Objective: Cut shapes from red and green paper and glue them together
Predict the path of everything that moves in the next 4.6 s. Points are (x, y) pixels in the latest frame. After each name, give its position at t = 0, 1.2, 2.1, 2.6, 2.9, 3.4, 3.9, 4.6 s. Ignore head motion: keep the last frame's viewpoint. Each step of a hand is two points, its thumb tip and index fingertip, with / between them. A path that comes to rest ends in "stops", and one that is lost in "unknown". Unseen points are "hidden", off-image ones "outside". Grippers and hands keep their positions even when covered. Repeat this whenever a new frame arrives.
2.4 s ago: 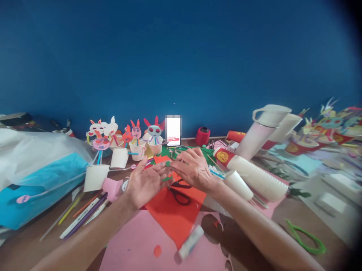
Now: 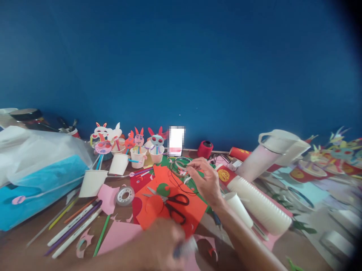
white glue stick: (186, 248) (152, 178) hidden hidden hidden hidden hidden hidden
thin black string: (178, 175) (177, 179) (183, 183) (179, 182) (179, 184) hidden hidden hidden
small red paper cutout: hidden hidden (166, 178) (170, 178) (172, 177) stops
left hand: (187, 243)/(180, 253) (157, 196)/(155, 198) (169, 177)/(167, 178) (173, 180)/(173, 178) stops
right hand: (190, 167)/(188, 169) (177, 177)/(176, 178) (180, 173)/(180, 175) (177, 177)/(176, 178) (177, 177)/(176, 179) (177, 177)/(177, 180) (178, 177)/(177, 181) (179, 177)/(179, 174)

